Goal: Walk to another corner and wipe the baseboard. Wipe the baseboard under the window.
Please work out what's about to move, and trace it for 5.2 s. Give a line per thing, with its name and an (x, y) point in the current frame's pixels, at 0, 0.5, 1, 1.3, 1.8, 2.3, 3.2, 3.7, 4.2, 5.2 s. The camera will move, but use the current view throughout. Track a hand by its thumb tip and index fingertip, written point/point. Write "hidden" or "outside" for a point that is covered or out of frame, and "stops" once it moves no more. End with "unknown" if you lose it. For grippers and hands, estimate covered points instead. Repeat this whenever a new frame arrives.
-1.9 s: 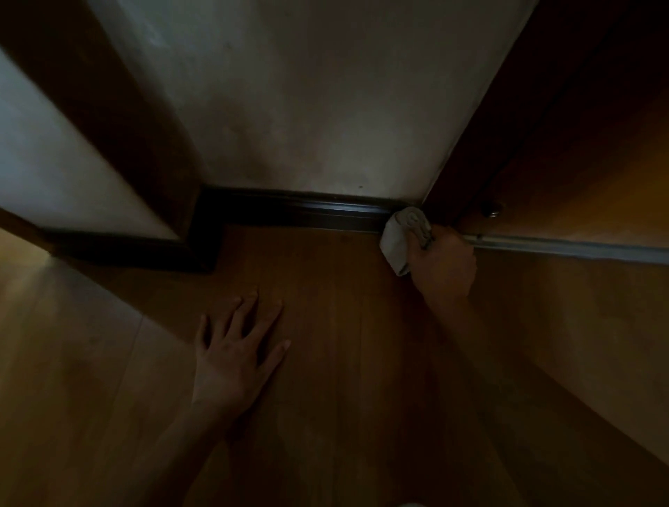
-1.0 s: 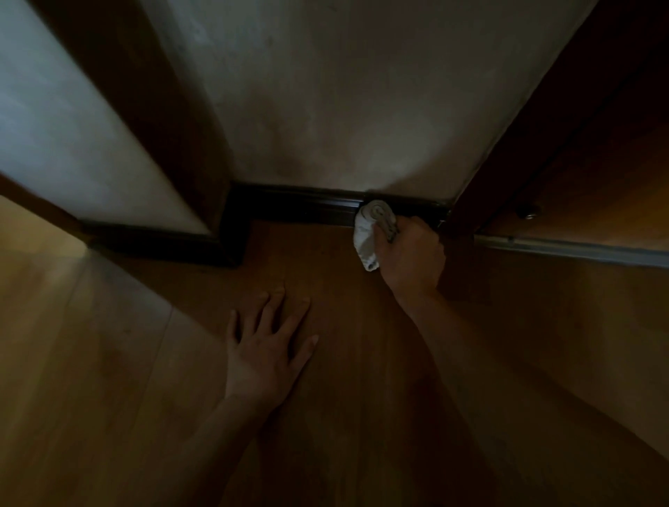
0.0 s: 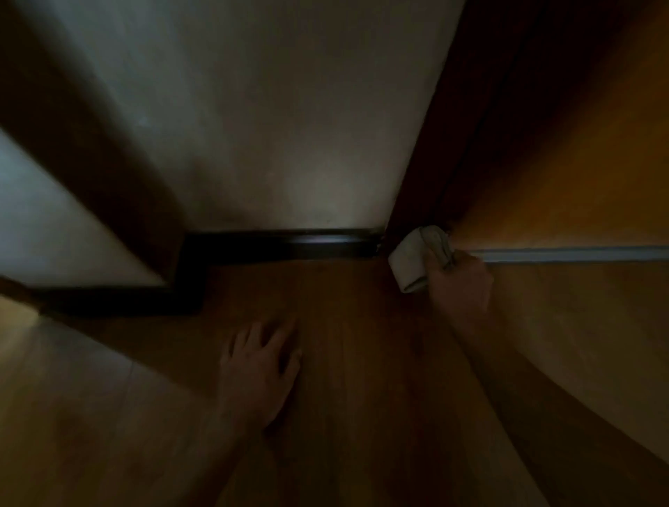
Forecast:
folded light gray cloth: (417, 257) outside outside outside outside outside outside outside outside outside
left hand: (300, 350)/(293, 321) (562, 193)/(584, 151) outside outside outside outside outside stops
right hand: (428, 251)/(434, 274) outside outside outside outside outside outside outside outside outside

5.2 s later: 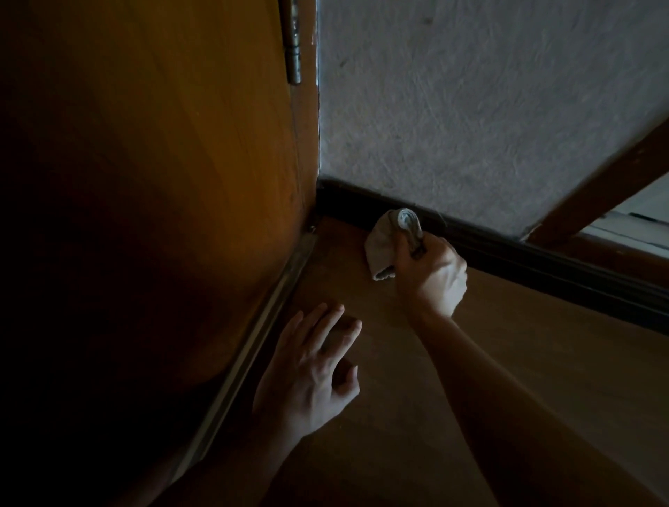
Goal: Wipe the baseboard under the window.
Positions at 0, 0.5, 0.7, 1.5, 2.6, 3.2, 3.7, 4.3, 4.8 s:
folded light gray cloth: (390, 241) (394, 242) (404, 246) (366, 233) (445, 261) (416, 251) (459, 267) (490, 277) (445, 260)
left hand: (354, 372)/(355, 325) (355, 372)/(355, 325) (355, 373)/(355, 325) (354, 372)/(355, 325) (350, 372)/(355, 326) (354, 370)/(357, 325) (351, 370)/(356, 325) (383, 372)/(365, 323) (387, 373)/(371, 317)
right hand: (405, 229)/(409, 251) (410, 230)/(415, 250) (420, 235)/(424, 256) (380, 222)/(389, 244) (463, 251)/(466, 272) (433, 239)/(437, 267) (478, 257)/(485, 275) (509, 267)/(512, 290) (462, 252)/(466, 269)

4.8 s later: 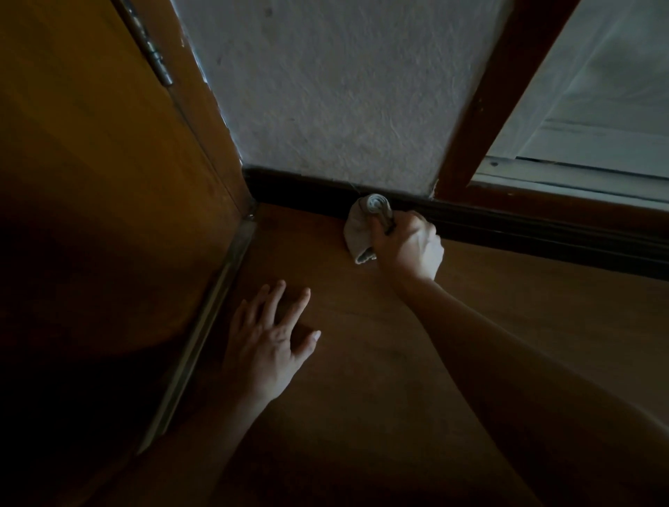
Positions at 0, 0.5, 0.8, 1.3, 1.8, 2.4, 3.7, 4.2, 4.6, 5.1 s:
folded light gray cloth: (365, 226) (353, 224) (376, 229) (441, 242) (446, 241) (411, 235) (459, 244) (448, 243) (467, 245) (477, 245)
left hand: (319, 333)/(306, 288) (318, 334)/(307, 288) (324, 330)/(310, 287) (395, 353)/(388, 301) (395, 351)/(387, 304) (395, 351)/(388, 305) (394, 350)/(389, 305) (393, 348)/(389, 304) (391, 347)/(385, 306) (453, 355)/(438, 302)
right hand: (377, 216)/(387, 232) (364, 213)/(377, 228) (387, 218)/(401, 233) (456, 233)/(464, 247) (459, 234)/(469, 249) (422, 226)/(432, 238) (473, 237)/(480, 250) (462, 234)/(469, 250) (478, 238)/(487, 251) (490, 237)/(498, 247)

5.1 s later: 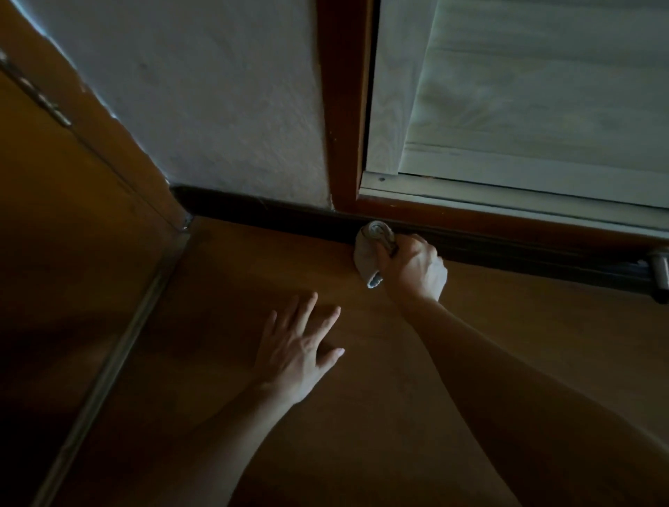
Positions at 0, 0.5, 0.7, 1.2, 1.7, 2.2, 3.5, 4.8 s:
folded light gray cloth: (371, 251) (371, 252) (374, 252) (402, 260) (424, 264) (417, 263) (457, 267) (481, 271)
left hand: (344, 349)/(338, 303) (350, 351)/(343, 306) (346, 345)/(342, 303) (345, 344)/(338, 313) (346, 345)/(339, 314) (346, 345)/(340, 315) (388, 346)/(377, 308) (388, 347)/(376, 312)
right hand: (380, 244)/(391, 252) (381, 248)/(393, 254) (383, 247)/(395, 254) (415, 253)/(423, 271) (437, 256)/(445, 276) (432, 256)/(439, 276) (470, 263)/(477, 276) (495, 265)/(503, 276)

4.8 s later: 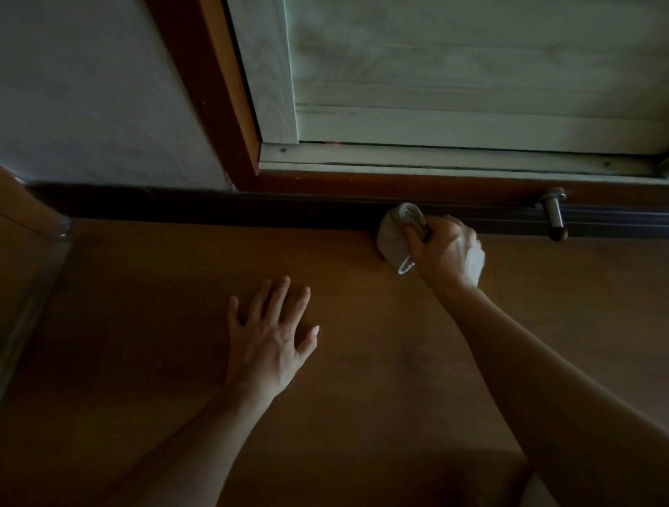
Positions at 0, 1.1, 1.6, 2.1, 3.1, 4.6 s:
folded light gray cloth: (398, 235) (410, 235) (420, 235) (439, 236) (373, 236) (476, 241)
left hand: (315, 329)/(301, 295) (334, 314)/(322, 279) (357, 316)/(345, 277) (359, 314)/(346, 275) (358, 314)/(344, 275) (400, 303)/(386, 275)
right hand: (410, 227)/(420, 237) (423, 228)/(430, 240) (431, 230)/(439, 240) (455, 232)/(461, 243) (384, 228)/(391, 232) (495, 235)/(495, 252)

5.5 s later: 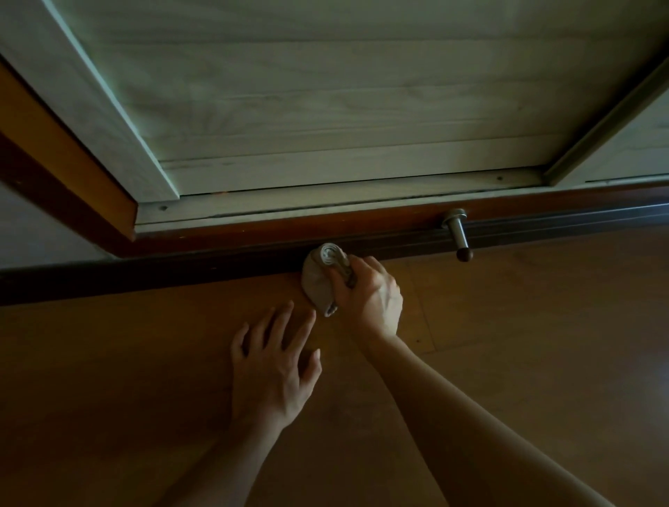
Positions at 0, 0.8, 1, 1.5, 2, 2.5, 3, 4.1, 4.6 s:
folded light gray cloth: (324, 276) (419, 265) (401, 267) (367, 271) (302, 278) (325, 275) (437, 265) (477, 257) (497, 253)
left hand: (315, 353)/(307, 319) (318, 348)/(309, 316) (317, 348)/(309, 318) (316, 352)/(309, 319) (307, 369)/(301, 331) (320, 354)/(311, 329) (427, 331)/(416, 296) (444, 325)/(429, 292) (446, 321)/(428, 293)
right hand: (331, 269)/(341, 271) (434, 256)/(435, 273) (415, 258)/(419, 275) (380, 264)/(385, 274) (313, 271)/(323, 271) (340, 267)/(347, 273) (458, 256)/(458, 262) (491, 250)/(493, 247) (513, 243)/(515, 245)

